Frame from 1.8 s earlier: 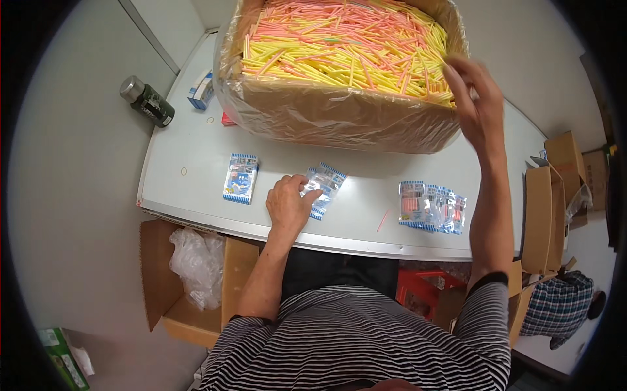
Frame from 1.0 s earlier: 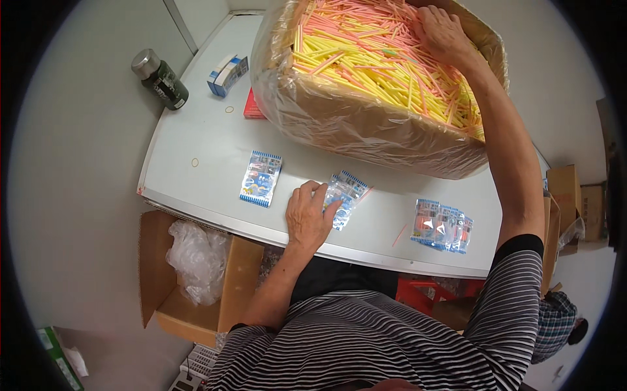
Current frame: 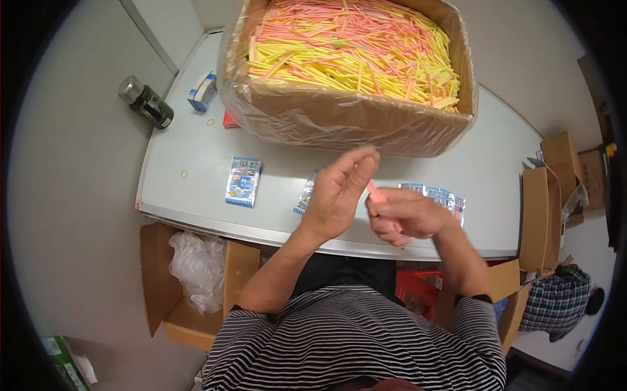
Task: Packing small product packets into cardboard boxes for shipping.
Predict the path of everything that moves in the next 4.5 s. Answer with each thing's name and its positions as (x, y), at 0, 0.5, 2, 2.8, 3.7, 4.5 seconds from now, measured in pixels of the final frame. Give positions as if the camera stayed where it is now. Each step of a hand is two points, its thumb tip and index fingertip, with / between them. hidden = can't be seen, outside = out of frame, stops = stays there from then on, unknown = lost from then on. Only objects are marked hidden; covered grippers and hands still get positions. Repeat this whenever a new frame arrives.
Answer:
bunch of pink straws: (380, 199) (401, 173) (406, 191) (380, 207) (415, 207) (411, 203)
blue and clear plastic packet: (308, 193) (308, 193) (358, 204) (377, 214) (414, 206) (413, 203)
left hand: (361, 162)/(370, 151) (320, 179)/(299, 163) (351, 205)/(351, 204) (366, 217)/(368, 214) (320, 197)/(304, 185) (312, 194)/(306, 188)
right hand: (378, 201)/(380, 214) (384, 175)/(379, 182) (420, 172)/(414, 168) (401, 185)/(388, 186) (416, 190)/(418, 183) (380, 9)/(384, 10)

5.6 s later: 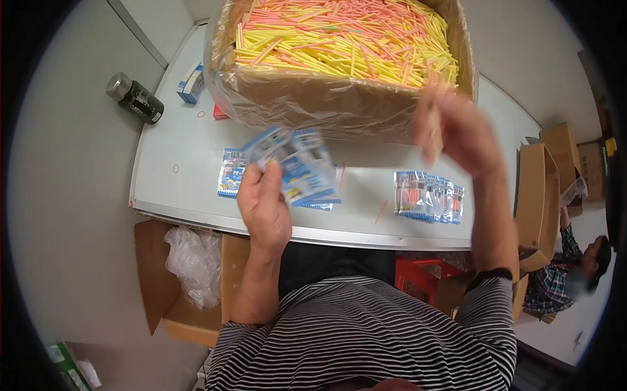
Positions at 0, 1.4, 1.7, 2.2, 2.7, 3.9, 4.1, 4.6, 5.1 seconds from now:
bunch of pink and yellow straws: (431, 127) (385, 169) (390, 168) (398, 171) (380, 183) (408, 192) stops
blue and clear plastic packet: (283, 163) (303, 163) (319, 179) (360, 211) (364, 208) (411, 190) stops
blue and clear plastic packet: hidden hidden hidden (323, 179) (323, 179) (313, 178) (319, 178) (311, 175) (299, 174)
left hand: (276, 160)/(284, 160) (293, 167)/(293, 160) (314, 179)/(313, 176) (353, 207)/(355, 203) (358, 200)/(359, 188) (308, 183)/(298, 180) (305, 179)/(299, 175) (305, 178)/(302, 176) (294, 179)/(292, 177)
right hand: (438, 94)/(418, 110) (389, 161)/(378, 159) (398, 158)/(386, 155) (412, 161)/(397, 158) (389, 166)/(373, 175) (464, 104)/(468, 95) (424, 3)/outside outside outside

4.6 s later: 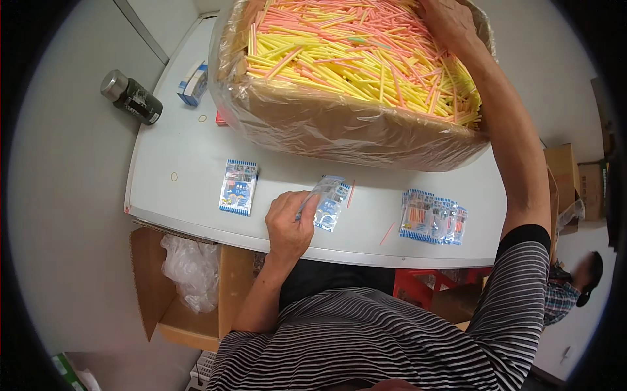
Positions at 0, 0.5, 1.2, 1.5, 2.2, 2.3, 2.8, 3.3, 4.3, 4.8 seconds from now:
bunch of pink and yellow straws: hidden hidden (399, 251) (398, 193) (411, 195) (416, 194) (405, 207) (372, 227) hidden hidden
blue and clear plastic packet: (320, 196) (310, 196) (431, 210) (338, 184) (356, 214) (359, 217) (370, 230) (371, 227) (408, 202) (408, 202)
blue and clear plastic packet: hidden (341, 210) (341, 210) (341, 210) (341, 210) (341, 210) (341, 210) (341, 210) (334, 203) (315, 190)
single pink straw: hidden hidden hidden hidden (388, 237) (388, 237) hidden hidden hidden (366, 197)
left hand: (314, 198)/(310, 195) (303, 199)/(300, 196) (422, 203)/(419, 204) (328, 178)/(332, 175) (350, 206)/(350, 205) (351, 212)/(351, 211) (365, 224)/(364, 218) (365, 221)/(364, 210) (320, 200)/(309, 196) (308, 188)/(301, 187)
right hand: (425, 9)/(431, 13) (449, 7)/(451, 5) (395, 221)/(380, 239) (381, 199)/(373, 199) (423, 183)/(414, 182) (431, 183)/(421, 181) (422, 196)/(407, 193) (399, 200)/(375, 183) (397, 228)/(390, 222) (369, 189)/(371, 194)

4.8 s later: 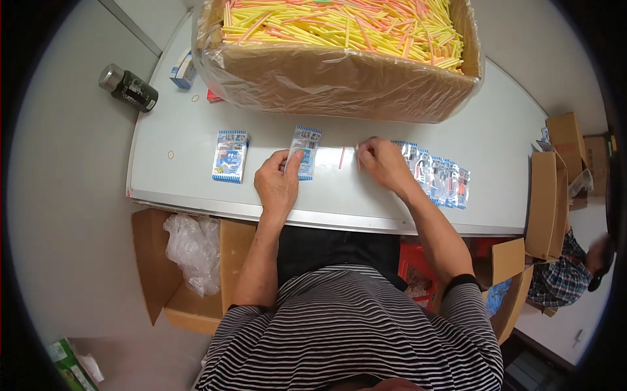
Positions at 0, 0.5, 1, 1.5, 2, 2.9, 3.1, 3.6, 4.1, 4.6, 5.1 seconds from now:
bunch of pink and yellow straws: hidden hidden hidden hidden hidden outside (401, 160) (375, 153) (360, 148) (388, 162) (394, 175)
blue and clear plastic packet: (304, 152) (305, 154) (303, 156) (306, 157) (302, 156) (295, 155) (295, 155) (295, 155) (289, 149) (313, 179) (337, 198)
right hand: (362, 153)/(364, 158) (348, 152)/(355, 152) (378, 30)/(375, 22) outside outside outside/(423, 2) (401, 154)/(394, 173) (363, 159)/(358, 162) (355, 149)/(352, 148) (402, 143)/(390, 147) (411, 158)/(398, 161)

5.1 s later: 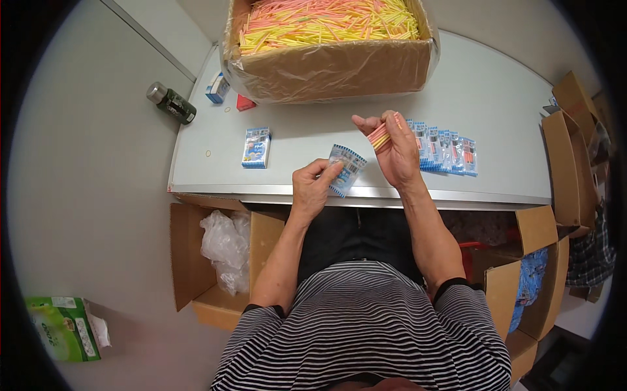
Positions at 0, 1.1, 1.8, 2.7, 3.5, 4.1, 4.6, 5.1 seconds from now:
bunch of pink and yellow straws: (383, 134) (393, 130) (365, 171) (402, 151) hidden hidden hidden hidden
blue and clear plastic packet: (344, 169) (362, 177) (360, 171) (405, 152) hidden hidden hidden hidden
left hand: (339, 166)/(340, 166) (355, 168)/(356, 166) (360, 162)/(360, 155) (402, 153)/(398, 143) (423, 158)/(425, 133) (432, 167)/(428, 134) (432, 165)/(433, 132) (426, 170)/(434, 129)
right hand: (393, 116)/(383, 121) (405, 114)/(392, 121) (368, 131)/(350, 138) (454, 129)/(475, 143) (428, 156)/(446, 132) (423, 165)/(443, 132) (423, 167)/(445, 136) (425, 162)/(440, 138)

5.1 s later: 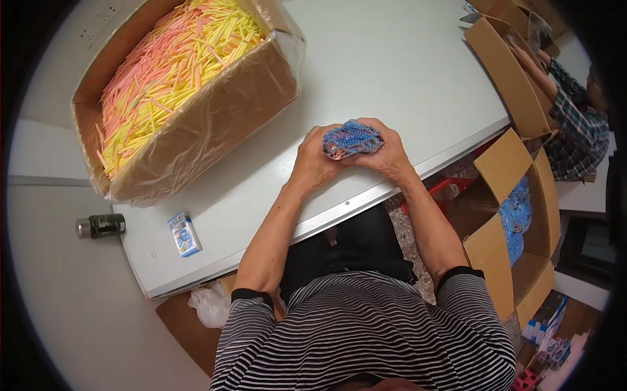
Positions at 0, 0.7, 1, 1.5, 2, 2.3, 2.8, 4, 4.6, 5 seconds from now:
bunch of filled blue packets: (353, 140) (514, 219) (543, 249) (522, 238) (516, 233) (510, 226) (513, 222) (512, 209) hidden hidden
left hand: (353, 166)/(341, 118) (455, 209)/(475, 140) (500, 217)/(497, 196) (492, 196)/(475, 187) (494, 202)/(477, 194) (494, 203)/(478, 195) (519, 257)/(527, 252) (489, 238)/(492, 231) (491, 242)/(494, 226) (491, 237)/(497, 224)
right hand: (345, 165)/(352, 125) (447, 211)/(486, 175) (529, 246)/(544, 234) (499, 238)/(512, 224) (493, 240)/(511, 226) (489, 230)/(503, 222) (496, 232)/(502, 221) (517, 203)/(514, 206) (523, 204)/(519, 216) (528, 291)/(538, 294)

